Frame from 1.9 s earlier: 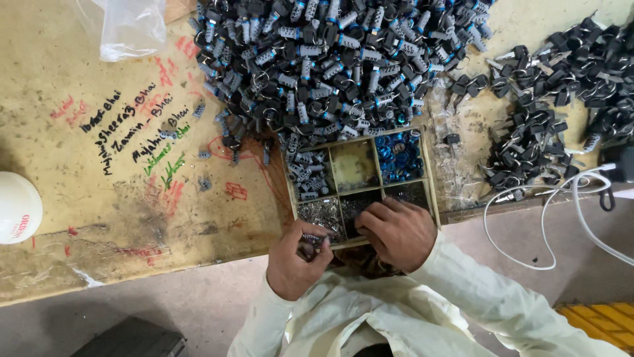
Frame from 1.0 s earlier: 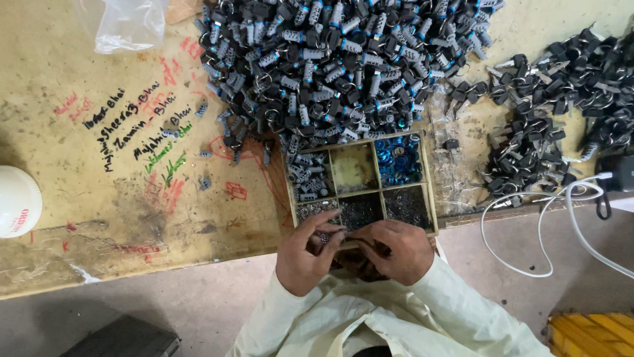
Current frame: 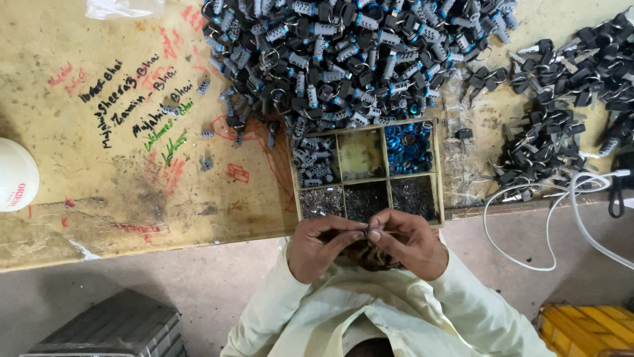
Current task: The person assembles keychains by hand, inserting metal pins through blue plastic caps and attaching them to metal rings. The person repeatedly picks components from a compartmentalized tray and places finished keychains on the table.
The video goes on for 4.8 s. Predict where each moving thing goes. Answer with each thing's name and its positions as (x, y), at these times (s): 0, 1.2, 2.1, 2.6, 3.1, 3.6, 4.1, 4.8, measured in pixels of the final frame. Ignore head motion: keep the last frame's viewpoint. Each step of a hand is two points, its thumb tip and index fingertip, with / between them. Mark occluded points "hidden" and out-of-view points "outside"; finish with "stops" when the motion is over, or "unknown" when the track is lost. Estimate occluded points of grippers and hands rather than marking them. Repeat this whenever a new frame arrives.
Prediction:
grey slotted lock cylinder: hidden hidden hidden hidden hidden (315, 190) (381, 246) (365, 236)
small metal plate: (366, 232) (373, 228) (374, 226) (361, 227) (323, 245) (309, 224) (367, 243) hidden
left hand: (357, 235)/(361, 227) (373, 231)/(373, 223) (367, 231)/(369, 223) (358, 235)/(356, 229) (322, 254)/(324, 243) (307, 228)/(305, 220) (358, 247)/(358, 241) (361, 250)/(349, 238)
right hand: (374, 235)/(373, 234) (403, 216)/(402, 210) (383, 234)/(387, 228) (368, 233)/(375, 226) (336, 252)/(331, 240) (327, 198)/(331, 184) (384, 243)/(384, 227) (380, 236)/(370, 226)

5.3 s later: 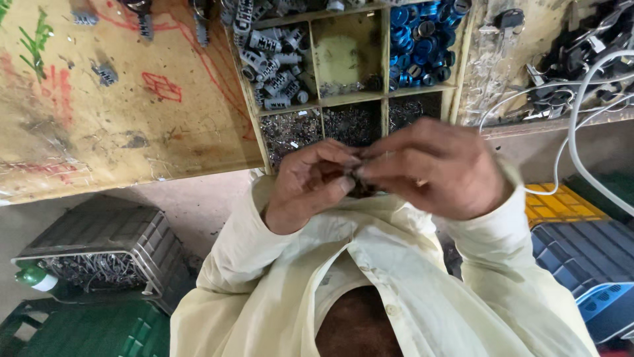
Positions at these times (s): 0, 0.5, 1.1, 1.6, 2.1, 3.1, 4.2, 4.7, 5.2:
grey slotted lock cylinder: (355, 173) (376, 156) (369, 161) (395, 183) (373, 169) hidden hidden hidden hidden
blue cap: hidden (415, 125) (374, 165) (398, 183) (382, 172) hidden hidden hidden hidden
left hand: (348, 187)/(357, 167) (369, 178)/(377, 141) (363, 175)/(369, 152) (387, 194)/(396, 172) (371, 184)/(378, 165) (310, 180)/(308, 163) (327, 157)/(330, 132) (327, 141)/(326, 130) (321, 145)/(317, 135)
right hand: (376, 181)/(375, 169) (424, 128)/(440, 115) (391, 171)/(398, 161) (515, 49)/(549, 25) (411, 168)/(434, 150) (594, 81)/outside (384, 161)/(384, 139) (371, 144)/(379, 131) (371, 140)/(382, 126)

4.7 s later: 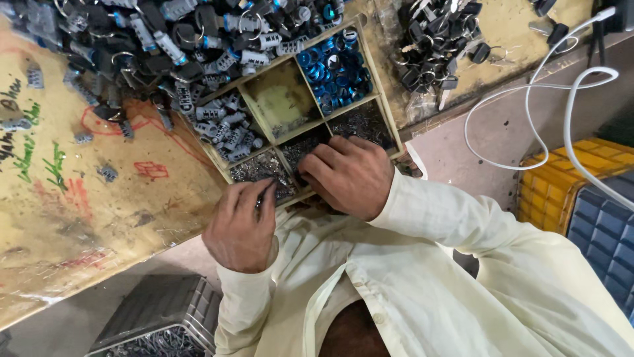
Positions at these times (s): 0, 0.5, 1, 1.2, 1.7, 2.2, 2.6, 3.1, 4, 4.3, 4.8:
small metal plate: hidden hidden (285, 201) (298, 185) (316, 184) (318, 187) (319, 187) (308, 193) (331, 177) (321, 176) (271, 225)
left hand: (272, 189)/(266, 181) (268, 194)/(260, 187) (284, 209)/(275, 196) (293, 197)/(286, 184) (305, 193)/(309, 178) (308, 196)/(312, 184) (309, 194)/(309, 183) (304, 204)/(308, 191) (319, 182)/(335, 173) (311, 185)/(323, 175) (274, 231)/(273, 219)
right hand: (309, 179)/(309, 168) (305, 177)/(307, 165) (328, 170)/(327, 163) (327, 177)/(326, 171) (331, 182)/(330, 177) (329, 185)/(329, 183) (329, 183)/(331, 179) (327, 169)/(315, 166) (338, 187)/(348, 180) (326, 186)/(336, 178) (283, 229)/(267, 219)

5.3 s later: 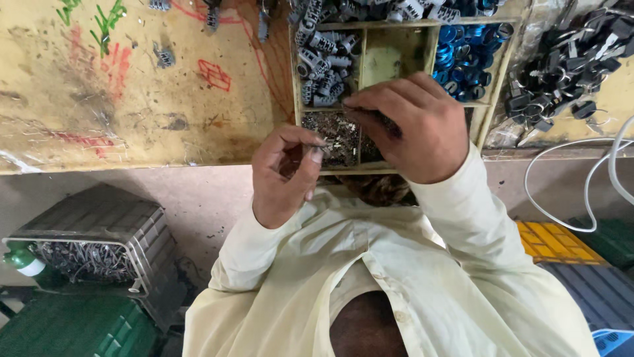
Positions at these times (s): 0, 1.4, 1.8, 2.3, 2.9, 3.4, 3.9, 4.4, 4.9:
grey slotted lock cylinder: hidden (389, 173) (384, 167) (382, 160) (373, 156) (410, 171) (403, 167) (400, 168) hidden
blue cap: hidden hidden hidden hidden hidden (425, 169) (416, 166) (413, 171) (410, 204)
small metal plate: (322, 148) (382, 169) hidden hidden hidden hidden hidden hidden hidden
left hand: (316, 152)/(318, 143) (382, 179)/(377, 165) (376, 179)/(367, 167) (381, 170)/(370, 158) (376, 173)/(380, 154) (403, 183)/(418, 163) (396, 179)/(410, 155) (393, 178)/(404, 154) (402, 219)/(411, 194)
right hand: (359, 120)/(361, 104) (399, 168)/(409, 164) (397, 169)/(406, 166) (401, 162)/(399, 158) (445, 126)/(440, 126) (418, 173)/(446, 169) (424, 173)/(431, 159) (420, 176)/(425, 165) (421, 211)/(419, 199)

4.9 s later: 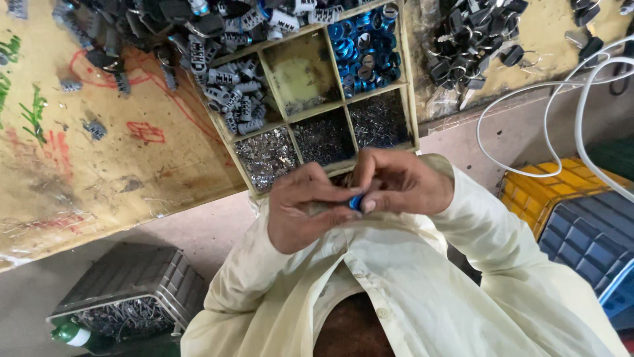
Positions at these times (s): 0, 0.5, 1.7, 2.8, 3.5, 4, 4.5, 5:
blue cap: (355, 202) (369, 174) hidden hidden hidden hidden hidden hidden
black-headed keys on a ring: hidden (520, 87) hidden (436, 77) stops
small metal plate: hidden hidden hidden (301, 221) (338, 170) (339, 172) (337, 173) (330, 173)
left hand: (354, 218)/(353, 193) (363, 186)/(367, 164) (306, 193)/(296, 171) (293, 227)/(299, 213) (325, 178)/(330, 158) (326, 180)/(329, 168) (326, 180)/(329, 167) (321, 182)/(321, 168)
right hand: (365, 207)/(362, 194) (536, 90)/(536, 83) (446, 99)/(455, 92) (338, 159)/(337, 150) (352, 171)/(351, 166) (351, 170)/(354, 168) (350, 170)/(351, 168) (347, 176)/(344, 162)

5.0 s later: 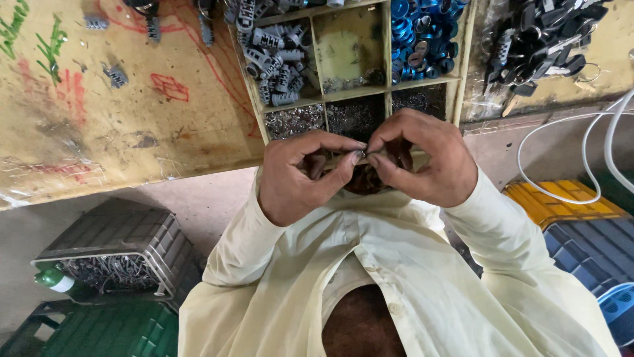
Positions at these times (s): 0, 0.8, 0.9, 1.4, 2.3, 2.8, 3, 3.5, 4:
small metal plate: (363, 154) (361, 152) (365, 151) (352, 142) (377, 161) (387, 149) (382, 146) (324, 169) (260, 151)
left hand: (352, 161)/(354, 146) (354, 160)/(349, 151) (358, 161)/(354, 151) (346, 152)/(343, 138) (370, 170)/(370, 156) (375, 152)/(390, 149) (368, 153)/(381, 143) (319, 181)/(317, 168) (255, 155)/(254, 147)
right hand: (378, 160)/(379, 145) (376, 158)/(378, 144) (380, 158)/(379, 147) (381, 130)/(385, 118) (441, 118)/(443, 118) (387, 158)/(407, 155) (386, 154)/(403, 149) (339, 177)/(327, 170) (265, 98)/(270, 81)

